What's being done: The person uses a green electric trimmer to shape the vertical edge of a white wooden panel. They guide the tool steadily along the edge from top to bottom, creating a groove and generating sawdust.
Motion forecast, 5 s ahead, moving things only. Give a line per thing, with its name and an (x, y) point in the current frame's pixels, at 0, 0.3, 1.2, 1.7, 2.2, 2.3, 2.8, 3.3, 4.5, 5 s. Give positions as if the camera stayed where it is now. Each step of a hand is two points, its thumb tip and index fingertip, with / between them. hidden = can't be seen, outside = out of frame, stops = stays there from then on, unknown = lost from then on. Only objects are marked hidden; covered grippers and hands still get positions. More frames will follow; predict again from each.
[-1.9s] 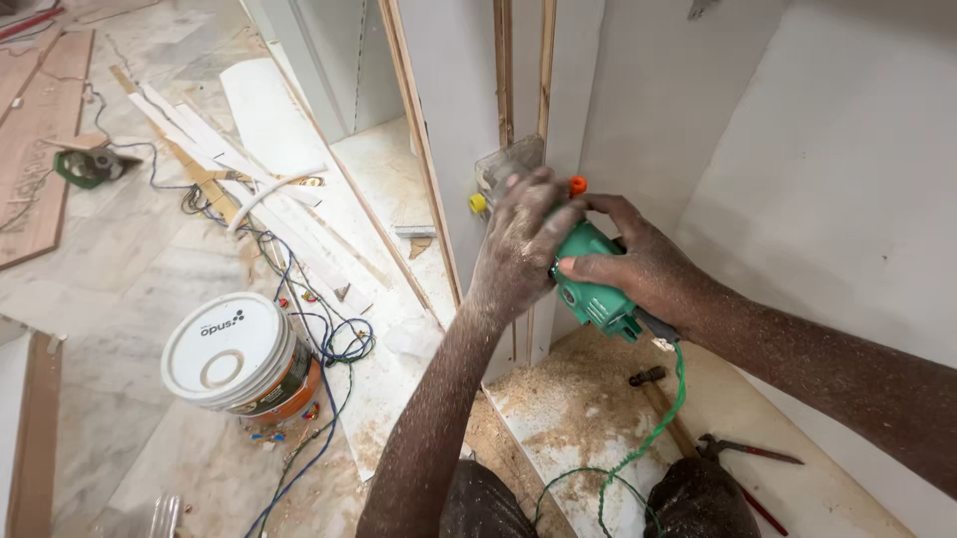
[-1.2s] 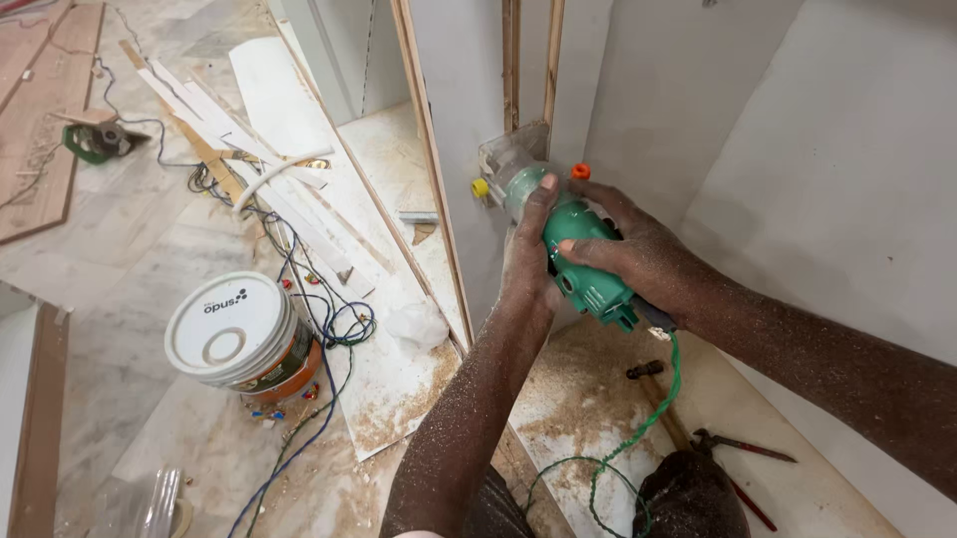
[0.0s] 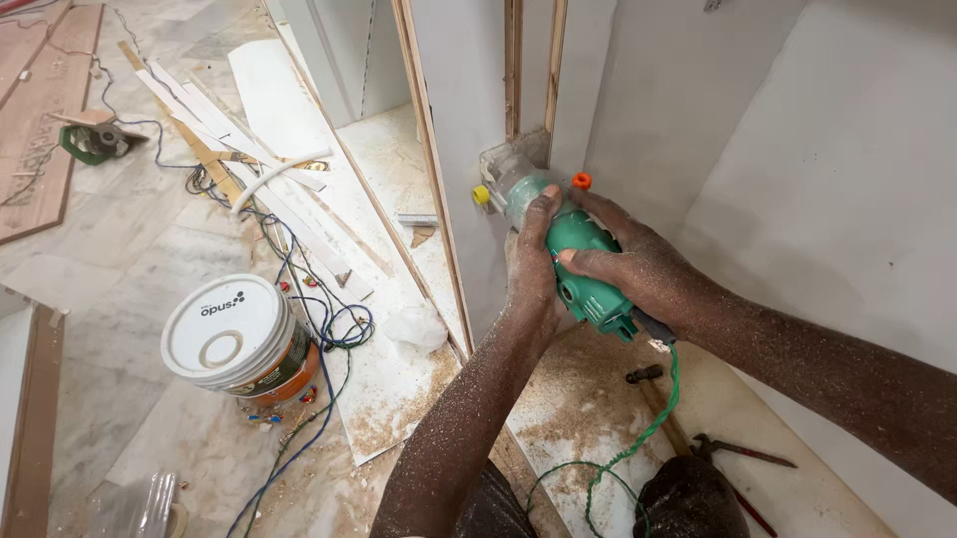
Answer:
left hand: (546, 194)/(560, 198) (545, 195)/(560, 201) (541, 197)/(562, 204) (542, 201)/(558, 204) (544, 201)/(562, 207) (543, 202)/(561, 207) (544, 204)/(564, 211) (539, 207)/(559, 214) (542, 214)/(559, 220) (540, 216)/(553, 216)
right hand: (565, 255)/(574, 194) (563, 257)/(570, 193) (562, 260)/(574, 198) (562, 259)/(576, 198) (562, 262)/(573, 200) (561, 262)/(574, 200) (561, 264)/(574, 204) (559, 266)/(573, 205) (557, 270)/(568, 211) (555, 273)/(569, 214)

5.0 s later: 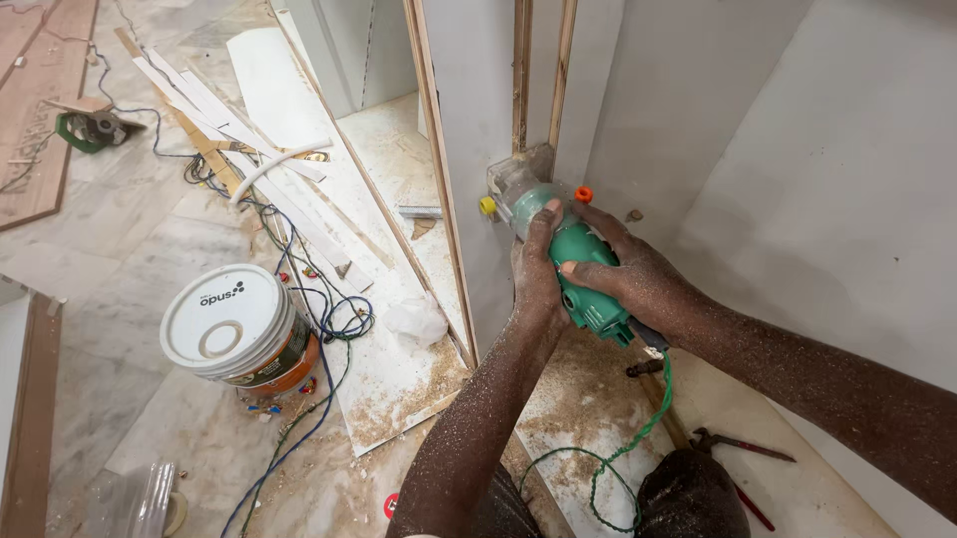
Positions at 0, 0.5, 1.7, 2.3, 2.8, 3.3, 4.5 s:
green electric trimmer: (565, 250) (568, 251) (570, 256) (570, 259) (570, 262) (570, 265) (572, 272)
left hand: (550, 208)/(561, 209) (551, 210)/(566, 211) (553, 212)/(565, 215) (553, 218)/(558, 218) (555, 220)/(559, 221) (554, 225)/(564, 229) (555, 233)/(564, 236)
right hand: (564, 266)/(578, 207) (568, 267)/(578, 208) (569, 273)/(583, 215) (572, 278)/(583, 217) (570, 280)/(581, 220) (571, 283)/(583, 223) (572, 291)/(584, 231)

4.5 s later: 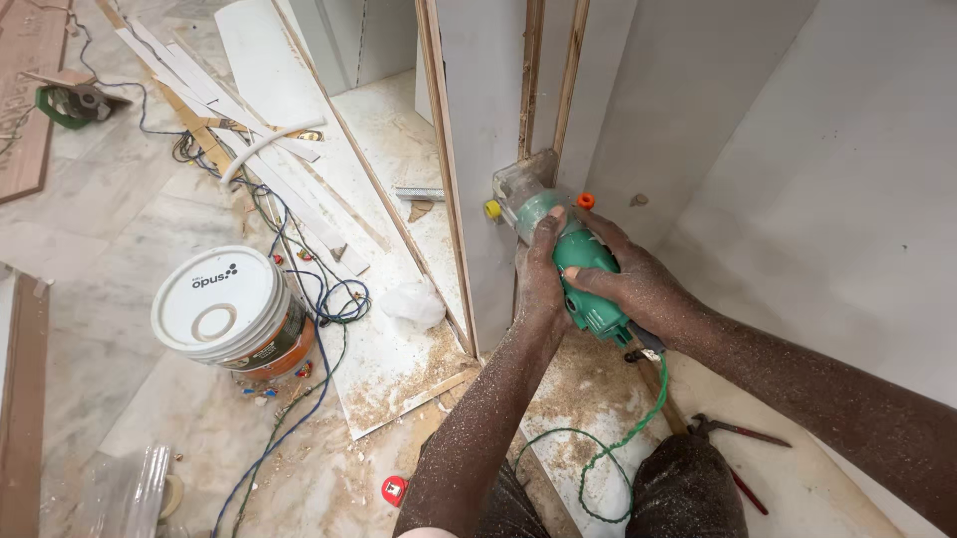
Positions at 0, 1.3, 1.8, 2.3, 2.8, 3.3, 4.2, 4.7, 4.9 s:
green electric trimmer: (568, 253) (568, 258) (568, 259) (567, 261) (567, 264) (566, 269) (562, 274) stops
left hand: (552, 213)/(560, 215) (552, 216)/(555, 217) (550, 221)/(560, 223) (554, 222)/(554, 224) (551, 225)/(560, 226) (552, 230)/(558, 231) (549, 238)/(553, 235) (552, 240)/(555, 241) (551, 241)/(561, 242)
right hand: (569, 273)/(581, 210) (569, 278)/(580, 216) (567, 278)/(579, 216) (567, 281)/(578, 220) (568, 285)/(577, 223) (566, 290)/(579, 227) (564, 297)/(577, 234) stops

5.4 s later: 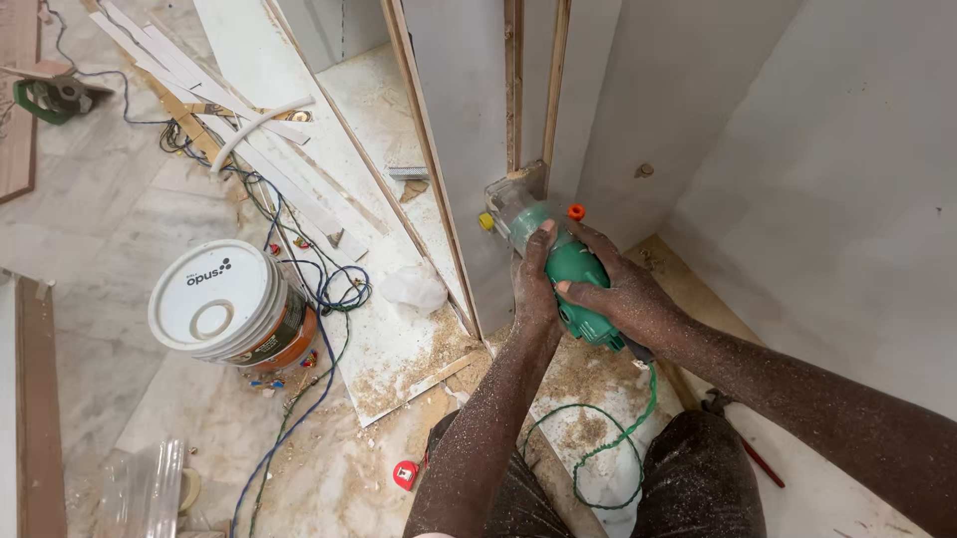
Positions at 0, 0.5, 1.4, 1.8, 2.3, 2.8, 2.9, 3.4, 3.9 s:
left hand: (544, 227)/(552, 224) (543, 227)/(555, 224) (541, 235)/(553, 231) (540, 238)/(553, 235) (541, 241)/(554, 240) stops
right hand: (560, 284)/(577, 221) (560, 287)/(576, 223) (558, 293)/(576, 231) (557, 295)/(575, 234) (557, 300)/(576, 235) (556, 300)/(574, 238) stops

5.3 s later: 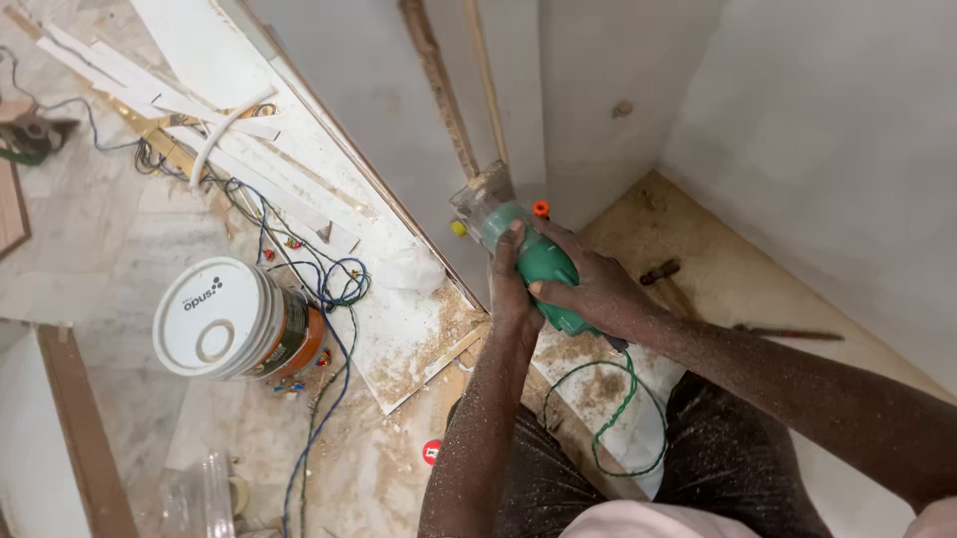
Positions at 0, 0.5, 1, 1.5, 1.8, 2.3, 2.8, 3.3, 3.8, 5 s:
green electric trimmer: (528, 253) (515, 260) (516, 264) (516, 267) (515, 268) (515, 271) (514, 274) (515, 275) (515, 280) (521, 282)
left hand: (512, 227)/(522, 222) (505, 236)/(520, 233) (504, 240)/(515, 233) (503, 245)/(518, 237) (502, 246)/(517, 239) (500, 248)/(514, 242) (498, 251)/(514, 247) (502, 254)/(515, 249) (505, 259)/(515, 255) (510, 263)/(525, 260)
right hand: (534, 290)/(544, 220) (527, 303)/(533, 225) (522, 308)/(533, 225) (522, 310)/(531, 232) (524, 313)/(533, 238) (523, 312)/(531, 236) (520, 316)/(529, 238) (526, 320)/(535, 247) (526, 326)/(535, 254) (533, 329)/(541, 256)

